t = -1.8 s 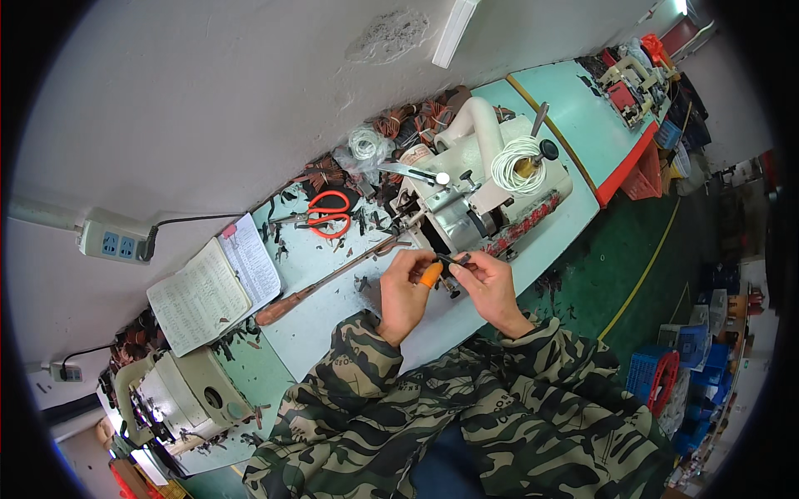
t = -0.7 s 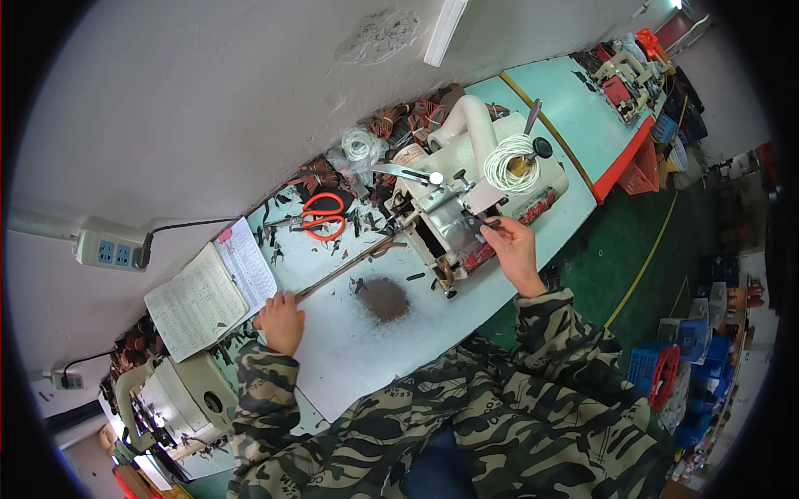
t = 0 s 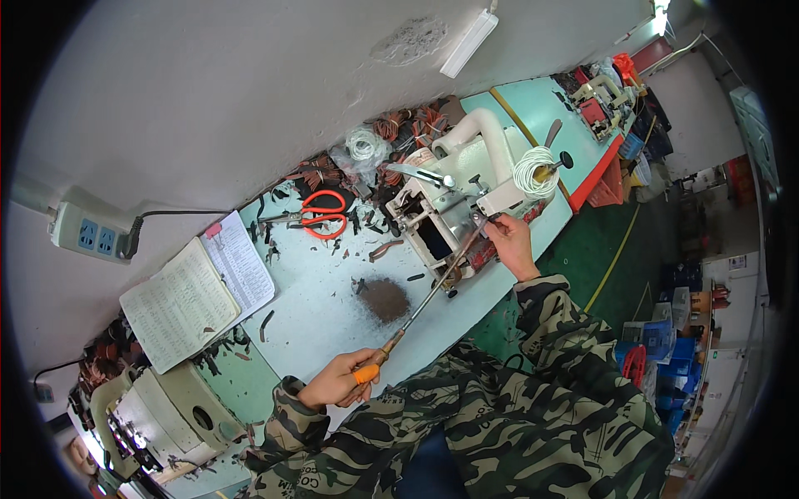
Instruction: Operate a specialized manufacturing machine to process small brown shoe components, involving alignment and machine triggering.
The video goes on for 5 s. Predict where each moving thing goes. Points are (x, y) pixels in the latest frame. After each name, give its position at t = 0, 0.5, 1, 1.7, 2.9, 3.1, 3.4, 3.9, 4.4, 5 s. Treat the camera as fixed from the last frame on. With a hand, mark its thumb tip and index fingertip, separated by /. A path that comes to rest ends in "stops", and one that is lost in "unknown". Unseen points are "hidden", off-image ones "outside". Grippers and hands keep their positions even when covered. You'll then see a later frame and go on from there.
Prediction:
long wooden-handled screwdriver: (407, 324) (401, 317) (391, 300) (388, 291) (385, 292) (384, 292) (386, 291) (377, 277) (378, 299) (368, 298)
left hand: (373, 370)/(382, 366) (369, 363)/(377, 359) (358, 354)/(354, 340) (344, 345)/(341, 322) (342, 343)/(341, 320) (341, 342)/(340, 320) (345, 342)/(344, 319) (332, 326)/(332, 304) (328, 353)/(323, 338) (305, 350)/(309, 334)
right hand: (484, 225)/(484, 224) (488, 225)/(486, 222) (488, 226)/(487, 223) (484, 222)/(486, 219) (484, 223)/(487, 219) (487, 228)/(490, 221) (489, 226)/(495, 215) (489, 228)/(496, 225) (422, 246)/(416, 263) (426, 242)/(419, 258)

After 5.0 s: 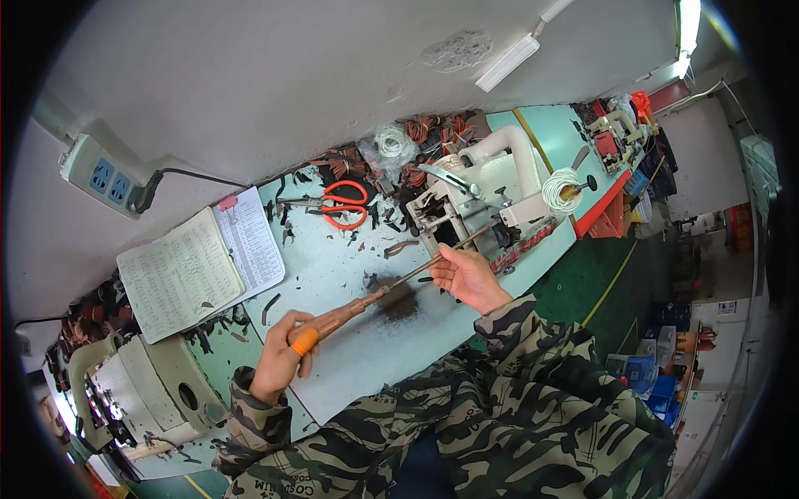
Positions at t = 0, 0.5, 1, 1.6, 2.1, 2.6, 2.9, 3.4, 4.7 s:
long wooden-handled screwdriver: (390, 288) (389, 289) (388, 284) (393, 283) (389, 286) (386, 276) (387, 285) (385, 275) (409, 299)
left hand: (313, 335)/(318, 320) (314, 333)/(310, 309) (317, 343)/(315, 324) (312, 328)/(318, 317) (303, 309)/(324, 325) (323, 331)/(319, 304) (325, 322)/(318, 306) (336, 318)/(322, 307) (358, 341)/(350, 360)
right hand: (445, 244)/(436, 258) (439, 247)/(428, 262) (438, 246)/(425, 257) (530, 231)/(532, 224) (530, 225)/(542, 210) (521, 231)/(527, 212) (505, 236)/(523, 231) (507, 231)/(523, 227) (480, 233)/(475, 246)

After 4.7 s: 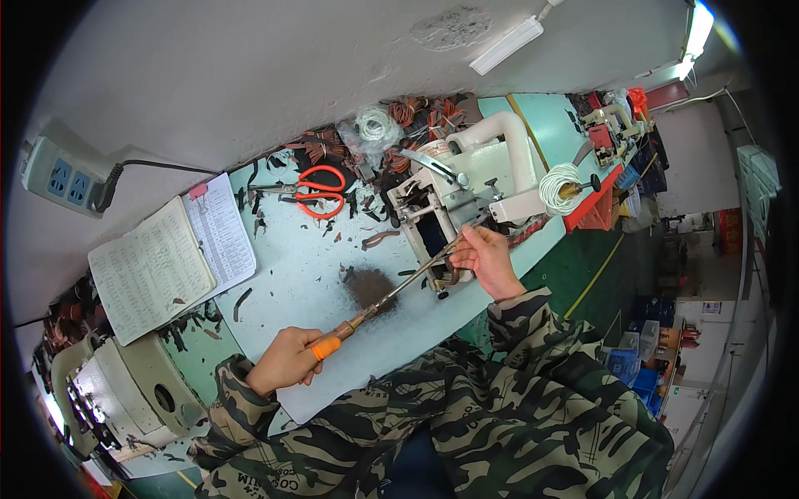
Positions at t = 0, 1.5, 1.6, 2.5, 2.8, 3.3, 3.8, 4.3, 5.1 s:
long wooden-handled screwdriver: (387, 297) (377, 286) (370, 284) (367, 285) (368, 285) (343, 305) (310, 193) (334, 146) (352, 99)
left hand: (333, 343)/(325, 362) (327, 329)/(306, 340) (322, 323)/(298, 327) (320, 321)/(296, 325) (330, 324)/(305, 324) (301, 353)/(284, 358) (292, 245)/(275, 255) (312, 168)/(296, 163) (323, 89)/(322, 89)
right hand: (467, 226)/(461, 240) (496, 228)/(502, 218) (493, 225)/(499, 219) (492, 229)/(498, 220) (494, 225)/(498, 226) (508, 224)/(512, 226) (510, 227)/(518, 234) (510, 232)/(518, 241) (497, 227)/(506, 230)

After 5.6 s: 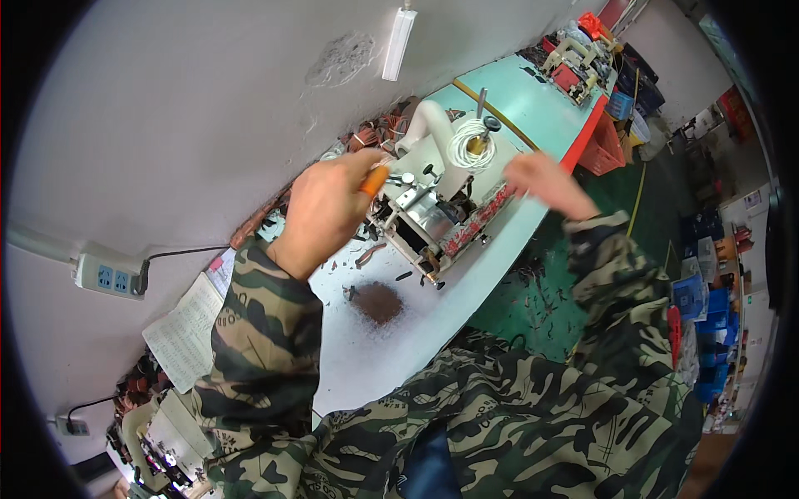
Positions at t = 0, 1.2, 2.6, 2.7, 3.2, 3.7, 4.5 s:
round black adjustment knob: hidden hidden hidden hidden (386, 234) (407, 228) (408, 225)
left hand: (387, 172)/(384, 154) (457, 150)/(442, 129) (355, 247)/(354, 258) (360, 243)/(362, 249) (385, 239)/(384, 231) (395, 235)/(388, 241) (399, 235)/(389, 237)
right hand: (506, 177)/(508, 180) (398, 116)/(394, 122) (535, 230)/(527, 229) (537, 260)/(530, 260) (447, 283)/(443, 285) (453, 284)/(456, 285) (458, 292)/(462, 288)

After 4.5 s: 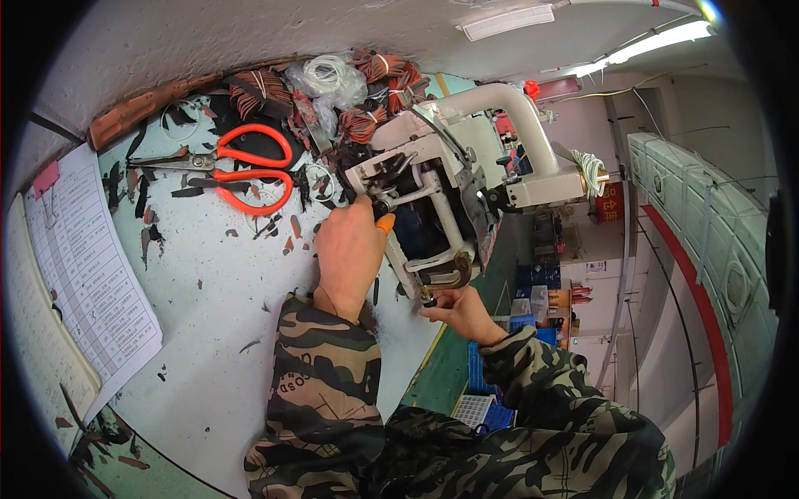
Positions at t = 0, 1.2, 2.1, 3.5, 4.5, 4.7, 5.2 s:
left hand: (387, 221)/(365, 220) (385, 220)/(365, 224) (368, 213)/(357, 223) (371, 218)/(362, 216) (384, 215)/(368, 222) (370, 219)/(360, 218) (370, 217)/(350, 210)
right hand: (427, 309)/(422, 304) (425, 308)/(427, 309) (424, 311)/(429, 305) (433, 300)/(427, 299) (435, 299)/(426, 302) (432, 299)/(419, 303) (423, 296)/(410, 293)

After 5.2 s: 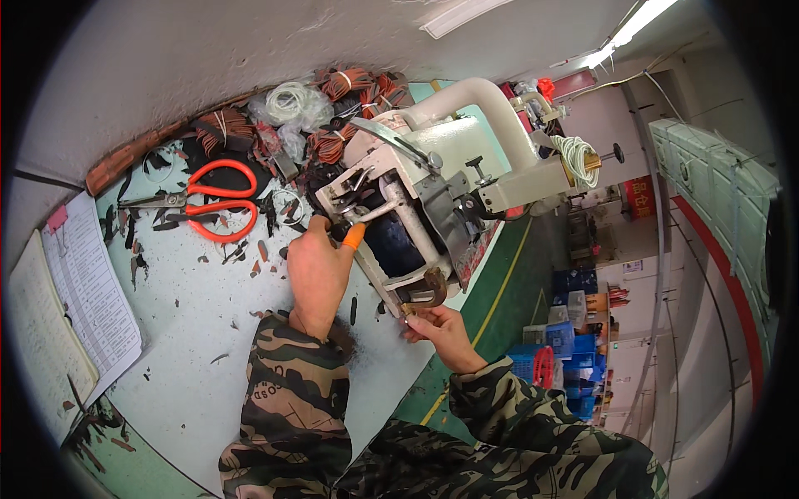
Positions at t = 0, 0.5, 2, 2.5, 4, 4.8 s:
brass adjusting screw with black head: (411, 318) (409, 314) (376, 347) (395, 326) (412, 321) (412, 321)
left hand: (349, 235)/(329, 229) (410, 302)/(376, 274) (384, 332)/(375, 330) (397, 323)/(393, 330) (447, 253)/(442, 235) (445, 249)/(447, 231)
right hand: (415, 314)/(405, 310) (418, 317)/(412, 316) (443, 242)/(443, 237) (450, 304)/(446, 303) (482, 200)/(488, 174) (487, 194)/(484, 174)

